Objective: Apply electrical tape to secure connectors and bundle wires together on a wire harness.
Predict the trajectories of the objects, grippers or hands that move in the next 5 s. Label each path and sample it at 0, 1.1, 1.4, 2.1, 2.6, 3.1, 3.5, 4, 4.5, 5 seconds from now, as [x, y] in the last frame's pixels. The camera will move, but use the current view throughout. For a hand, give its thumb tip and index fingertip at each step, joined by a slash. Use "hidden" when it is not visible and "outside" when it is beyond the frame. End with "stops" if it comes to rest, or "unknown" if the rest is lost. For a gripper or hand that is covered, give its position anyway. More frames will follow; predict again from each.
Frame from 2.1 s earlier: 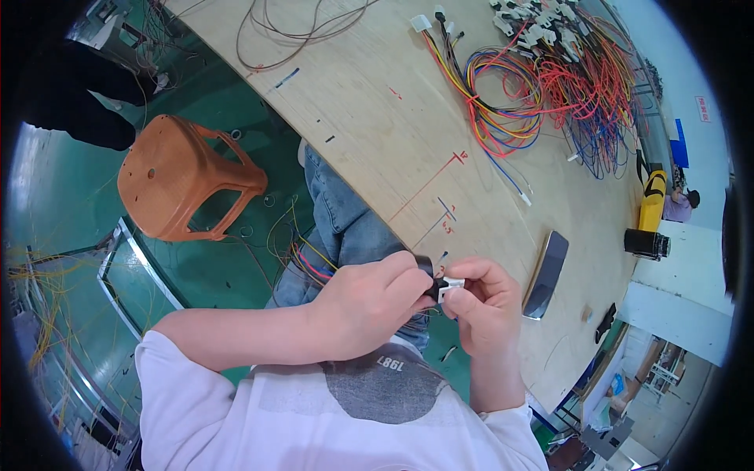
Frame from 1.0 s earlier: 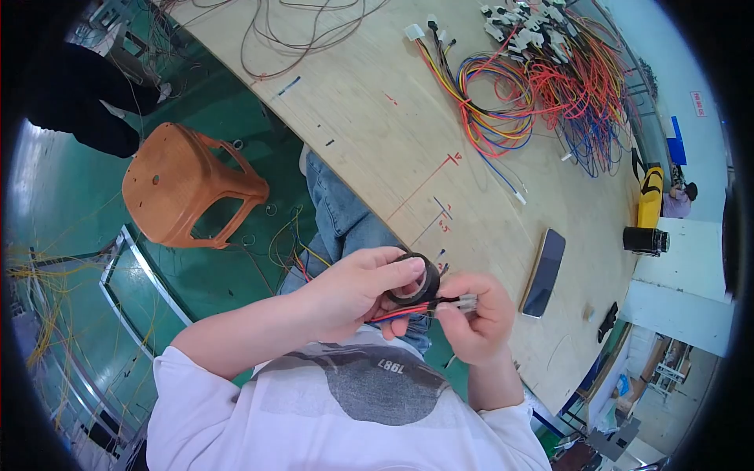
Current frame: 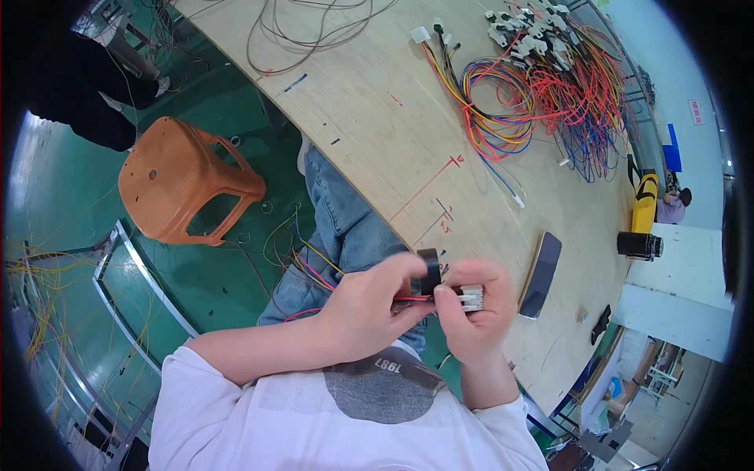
black electrical tape roll: [428, 271] [426, 288] [425, 315] [444, 354] [427, 279] [425, 330] [427, 293] [396, 279] [422, 259] [435, 276]
multicolored wire harness with white connector: [424, 299] [442, 304] [451, 299] [446, 314] [431, 314] [447, 314] [429, 308] [444, 310] [445, 301] [446, 303]
left hand: [423, 306]/[424, 271] [427, 310]/[422, 306] [402, 313]/[436, 300] [426, 352]/[446, 332] [440, 320]/[443, 255] [411, 334]/[438, 296] [431, 324]/[425, 297] [406, 299]/[420, 257] [431, 288]/[434, 251] [447, 317]/[443, 260]
right hand: [434, 293]/[450, 279] [454, 296]/[462, 282] [466, 283]/[473, 277] [459, 300]/[475, 282] [449, 312]/[468, 297] [460, 307]/[475, 289] [433, 313]/[449, 299] [460, 311]/[468, 305] [469, 301]/[478, 293] [477, 304]/[488, 298]

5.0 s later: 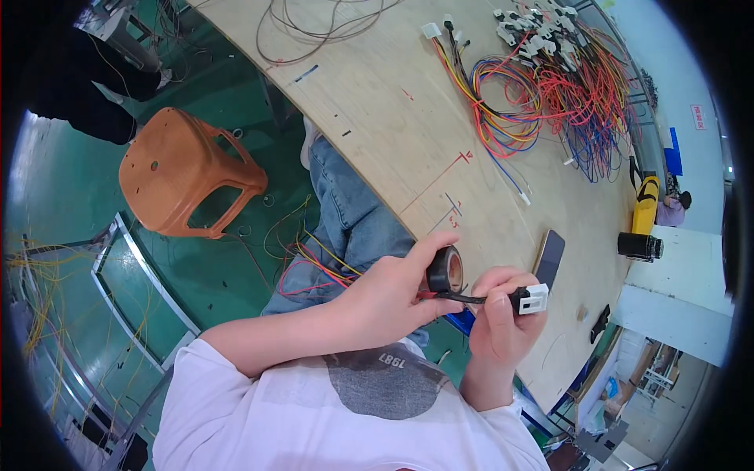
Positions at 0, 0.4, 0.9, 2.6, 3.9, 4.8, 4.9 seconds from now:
black electrical tape roll: [445, 271] [442, 353] [426, 308] [392, 274] [427, 316] [403, 275] [401, 269]
multicolored wire harness with white connector: [457, 298] [471, 308] [465, 314] [455, 271] [458, 299] [333, 357] [336, 350]
left hand: [457, 312]/[453, 255] [436, 365]/[465, 303] [434, 354]/[471, 283] [375, 243]/[402, 243] [422, 317]/[422, 295] [396, 273]/[413, 255] [410, 284]/[409, 254]
right hand: [488, 300]/[499, 293] [534, 289]/[532, 287] [518, 297]/[517, 292] [443, 287]/[426, 270] [488, 291]/[496, 285] [488, 352]/[471, 330] [480, 305]/[457, 282]

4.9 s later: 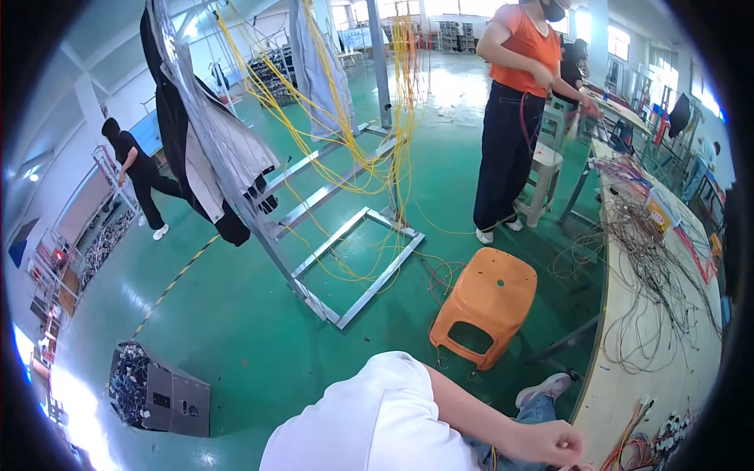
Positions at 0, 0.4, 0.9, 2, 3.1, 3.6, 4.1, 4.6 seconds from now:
black electrical tape roll: [575, 451] [579, 444] outside [572, 442] outside outside [558, 447] outside
multicolored wire harness with white connector: [495, 458] [496, 459] outside outside outside outside outside [574, 466]
left hand: [573, 457]/[575, 453] [580, 467]/[586, 457] outside/[575, 467] [565, 457]/[581, 446] outside outside/[546, 466] [551, 460]/[562, 451] [538, 459]/[543, 458]
right hand: outside [591, 470]/outside outside outside outside outside outside [567, 465]/[566, 465]

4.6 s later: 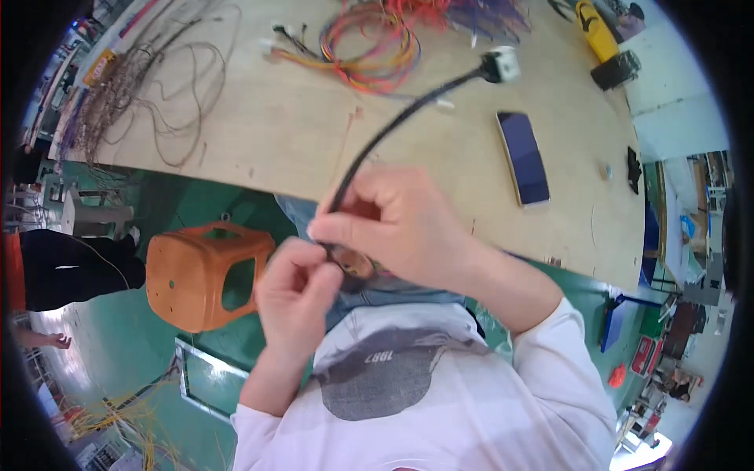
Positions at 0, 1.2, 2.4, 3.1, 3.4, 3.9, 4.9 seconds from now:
black electrical tape roll: [351, 268] hidden [351, 290] [348, 283] [358, 282] [345, 287] [332, 280]
multicolored wire harness with white connector: [339, 200] [420, 274] [338, 312] [310, 293] [319, 293] [311, 299] [314, 310]
left hand: [328, 274]/[324, 272] [398, 255]/[406, 242] [339, 318]/[337, 308] [277, 304]/[290, 312] [248, 287]/[302, 274] [260, 297]/[296, 277] [279, 319]/[286, 286]
right hand: [329, 237]/[331, 229] [475, 304]/[478, 303] [353, 332]/[344, 301] [348, 304]/[347, 296] [355, 305]/[354, 294] [343, 304]/[344, 296] [351, 298]/[337, 301]

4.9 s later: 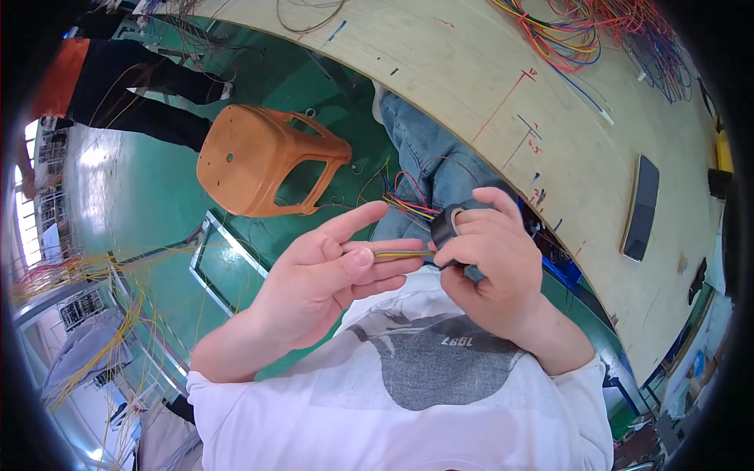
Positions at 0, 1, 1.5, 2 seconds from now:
black electrical tape roll: [449, 228] [440, 246] [494, 198] [435, 270]
multicolored wire harness with white connector: [412, 252] [401, 265] [423, 227] [431, 230]
left hand: [370, 246]/[386, 209] [380, 283]/[397, 241] [393, 238]/[390, 234] [411, 246]/[416, 245]
right hand: [455, 257]/[448, 256] [440, 268]/[432, 258] [460, 242]/[455, 225] [434, 243]/[421, 229]

